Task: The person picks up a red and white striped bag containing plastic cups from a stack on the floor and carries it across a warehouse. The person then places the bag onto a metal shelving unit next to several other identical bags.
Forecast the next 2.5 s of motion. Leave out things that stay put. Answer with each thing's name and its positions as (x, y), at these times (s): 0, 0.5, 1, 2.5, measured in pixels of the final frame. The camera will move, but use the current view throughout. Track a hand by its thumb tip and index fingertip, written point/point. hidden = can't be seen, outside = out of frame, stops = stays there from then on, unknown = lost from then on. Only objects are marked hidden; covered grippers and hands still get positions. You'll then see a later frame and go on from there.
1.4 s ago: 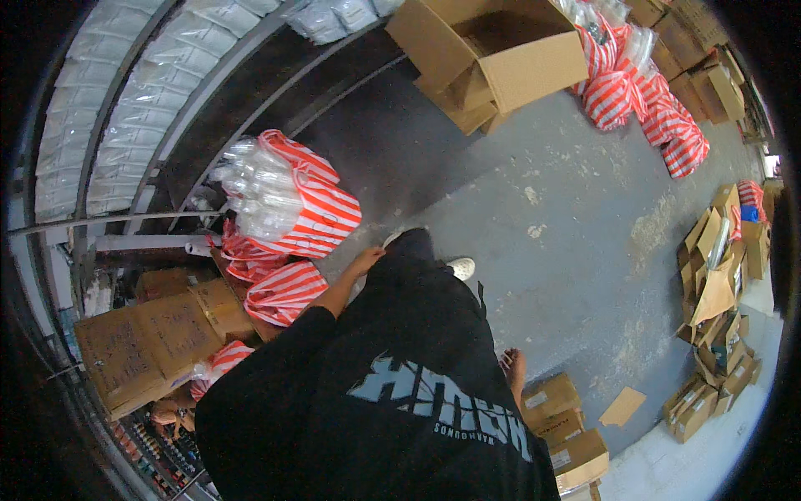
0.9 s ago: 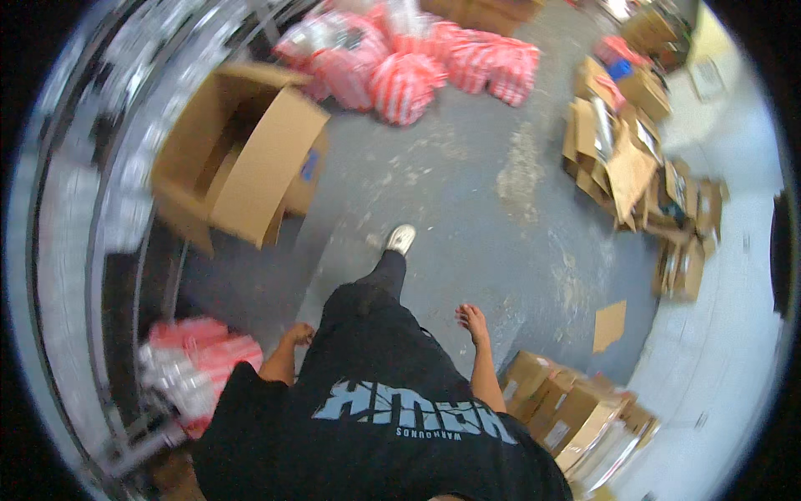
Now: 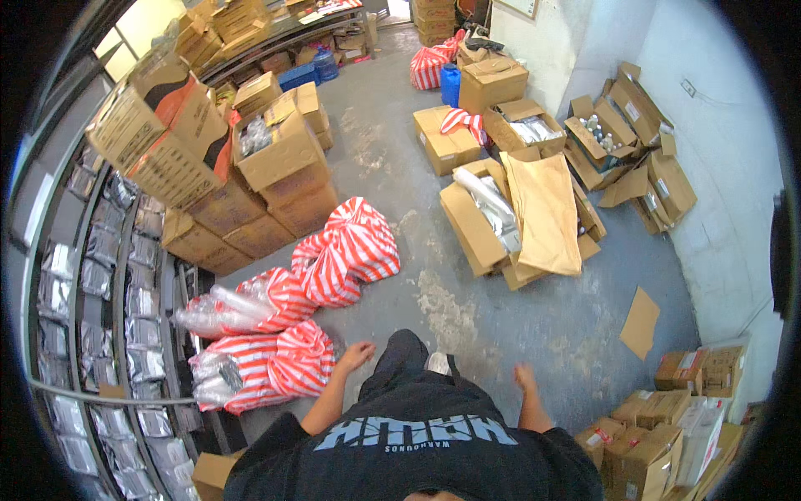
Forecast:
left hand: (374, 348)/(374, 351) (344, 265)/(345, 271) (347, 143)/(348, 148) (310, 64)/(309, 67)
right hand: (518, 363)/(515, 369) (467, 216)/(468, 223) (455, 161)/(456, 166) (355, 36)/(356, 39)

